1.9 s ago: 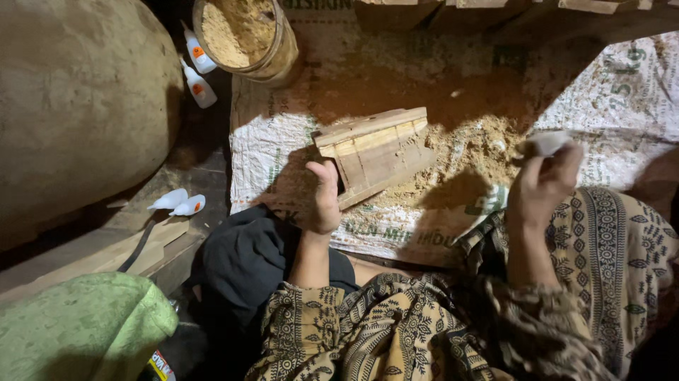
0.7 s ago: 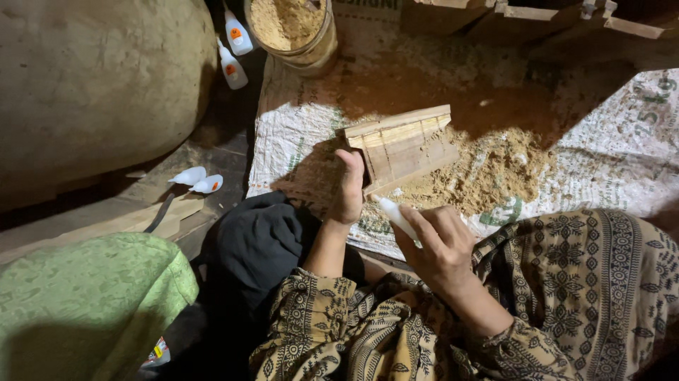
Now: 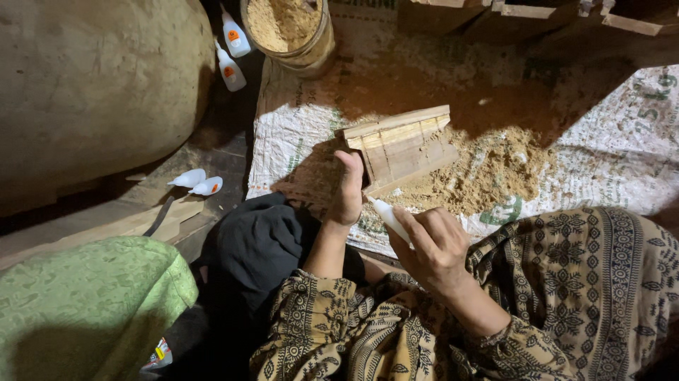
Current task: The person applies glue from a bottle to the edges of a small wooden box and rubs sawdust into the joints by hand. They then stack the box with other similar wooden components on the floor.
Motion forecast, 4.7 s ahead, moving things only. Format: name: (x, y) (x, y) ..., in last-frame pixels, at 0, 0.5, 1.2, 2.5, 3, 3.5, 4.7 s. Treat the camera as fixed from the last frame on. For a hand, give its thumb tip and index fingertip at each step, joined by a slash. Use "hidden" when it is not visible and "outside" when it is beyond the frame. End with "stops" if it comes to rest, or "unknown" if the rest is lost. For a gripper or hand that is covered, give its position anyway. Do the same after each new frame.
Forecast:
small wooden box: (400, 149) (400, 149) (397, 152) (389, 155) (393, 154) (375, 127) (365, 159)
white plastic glue bottle: (390, 217) (392, 216) (411, 211) (463, 193) (485, 185) (649, 175) (586, 175)
left hand: (343, 162)/(374, 152) (343, 162)/(374, 156) (341, 164)/(370, 157) (334, 161)/(367, 148) (332, 158)/(363, 138) (382, 177)/(375, 150) (363, 210)/(340, 190)
right hand: (398, 225)/(398, 215) (399, 223)/(399, 215) (413, 219)/(416, 213) (451, 194)/(460, 195) (475, 185)/(483, 186) (616, 179)/(627, 170) (564, 183)/(592, 161)

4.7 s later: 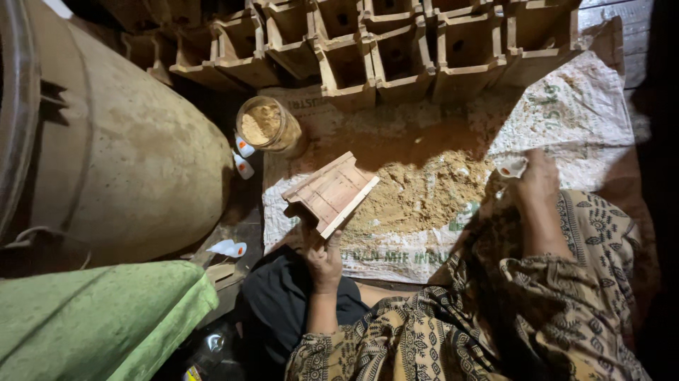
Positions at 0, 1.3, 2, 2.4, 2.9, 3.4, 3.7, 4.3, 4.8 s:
small wooden box: (330, 194) (307, 178) (329, 177) (344, 183) (346, 184) (348, 185) (349, 186) stops
white plastic glue bottle: (512, 167) (498, 167) stops
left hand: (339, 232)/(318, 220) (296, 190)/(300, 190) (316, 189)/(318, 198) (326, 195)/(328, 203) (329, 192)/(328, 204) (329, 192)/(327, 209) (332, 193)/(331, 206) stops
right hand: (508, 180)/(522, 157) (354, 237)/(346, 207) (400, 186)/(402, 185) (380, 189)/(383, 184) (379, 196)/(384, 181) (381, 199)/(386, 184) (381, 200)/(383, 183) (382, 204)/(387, 190) (379, 203)/(388, 188)

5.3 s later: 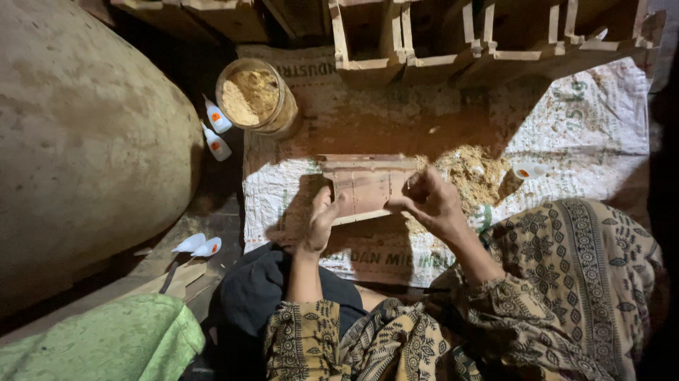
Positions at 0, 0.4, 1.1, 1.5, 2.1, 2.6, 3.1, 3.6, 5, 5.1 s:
small wooden box: (367, 187) (352, 175) (358, 183) (364, 185) (366, 184) (362, 183) (362, 183) (363, 184) stops
left hand: (334, 201)/(339, 193) (327, 189)/(329, 183) (325, 195)/(330, 182) (333, 184)/(335, 206) (333, 179)/(347, 200) (326, 175)/(336, 196) (326, 174)/(339, 174) (325, 181)/(339, 201) (325, 194)/(332, 180) (325, 191)/(337, 185)
right hand: (395, 202)/(412, 188) (429, 180)/(435, 166) (389, 201)/(390, 198) (389, 207)/(412, 176) (386, 200)/(408, 173) (397, 191)/(413, 163) (379, 191)/(402, 152) (379, 206)/(406, 154) (387, 173)/(402, 156) (404, 171)/(422, 156)

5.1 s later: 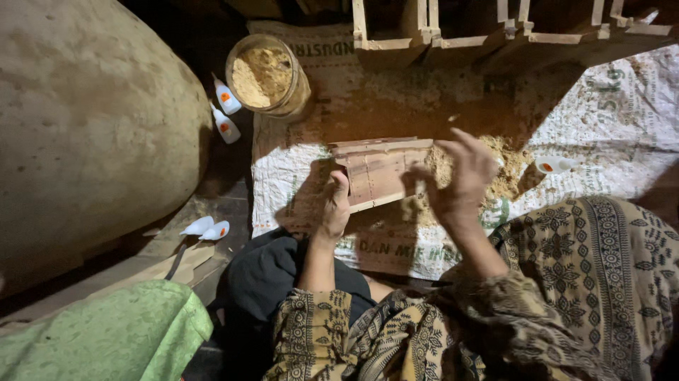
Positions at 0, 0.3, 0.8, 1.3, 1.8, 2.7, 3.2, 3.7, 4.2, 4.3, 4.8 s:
left hand: (335, 178)/(348, 172) (326, 170)/(335, 163) (336, 177)/(342, 166) (339, 182)/(353, 164) (339, 177)/(356, 170) (323, 172)/(332, 156) (333, 171)/(354, 148) (344, 185)/(360, 174) (341, 179)/(348, 165) (339, 178)/(342, 161) (350, 173)/(373, 153)
right hand: (419, 160)/(440, 144) (451, 173)/(454, 173) (393, 187)/(401, 190) (374, 195)/(398, 175) (391, 166)/(405, 166) (442, 172)/(445, 178) (374, 199)/(381, 188) (376, 189)/(387, 171) (399, 181)/(402, 170) (391, 194)/(391, 173) (370, 208)/(384, 160)

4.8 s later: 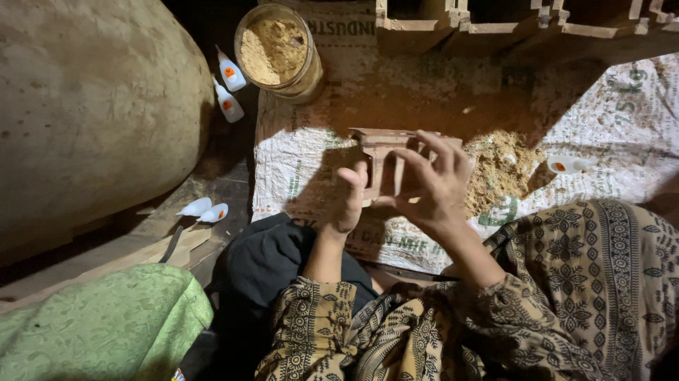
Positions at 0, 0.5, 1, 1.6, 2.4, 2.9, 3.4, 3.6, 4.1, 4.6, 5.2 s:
small wooden box: (401, 166) (402, 169) (404, 169) (397, 166) (399, 167) (398, 170) (401, 169) (395, 167) (390, 165) (394, 166) (380, 159)
left hand: (361, 162)/(384, 142) (359, 174)/(368, 162) (355, 175)/(376, 159) (331, 179)/(360, 166) (351, 160)/(383, 158) (356, 168)/(377, 163) (342, 168)/(377, 150) (332, 174)/(370, 150) (315, 174)/(339, 157) (333, 174)/(349, 159) (319, 169)/(341, 153)
right hand: (379, 199)/(398, 151) (368, 202)/(394, 151) (379, 178)/(400, 144) (474, 153)/(471, 147) (386, 199)/(426, 147) (371, 200)/(407, 146) (366, 198)/(402, 139) (409, 153)/(433, 141) (430, 189)/(445, 166) (420, 170)/(446, 160) (454, 166)/(456, 168)

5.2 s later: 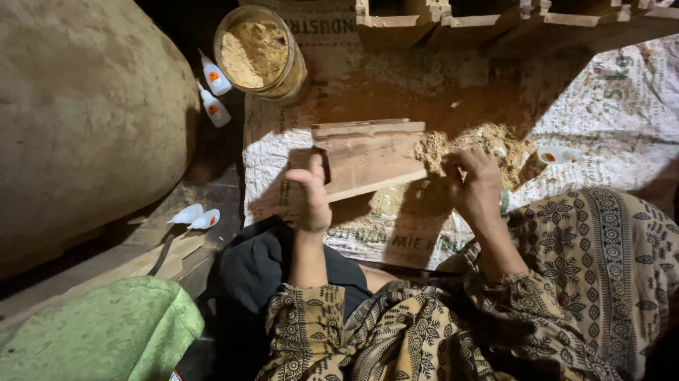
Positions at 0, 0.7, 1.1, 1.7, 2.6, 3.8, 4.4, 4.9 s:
left hand: (308, 171)/(330, 154) (285, 185)/(312, 156) (285, 181)/(325, 161) (294, 190)/(327, 162) (308, 174)/(331, 165) (295, 181)/(333, 163) (301, 174)/(332, 179) (311, 172)/(332, 176)
right hand: (444, 161)/(446, 163) (443, 177)/(441, 172) (430, 184)/(428, 182) (434, 186)/(435, 172) (442, 177)/(444, 175) (428, 188)/(434, 170) (422, 194)/(430, 173) (422, 186)/(433, 162)

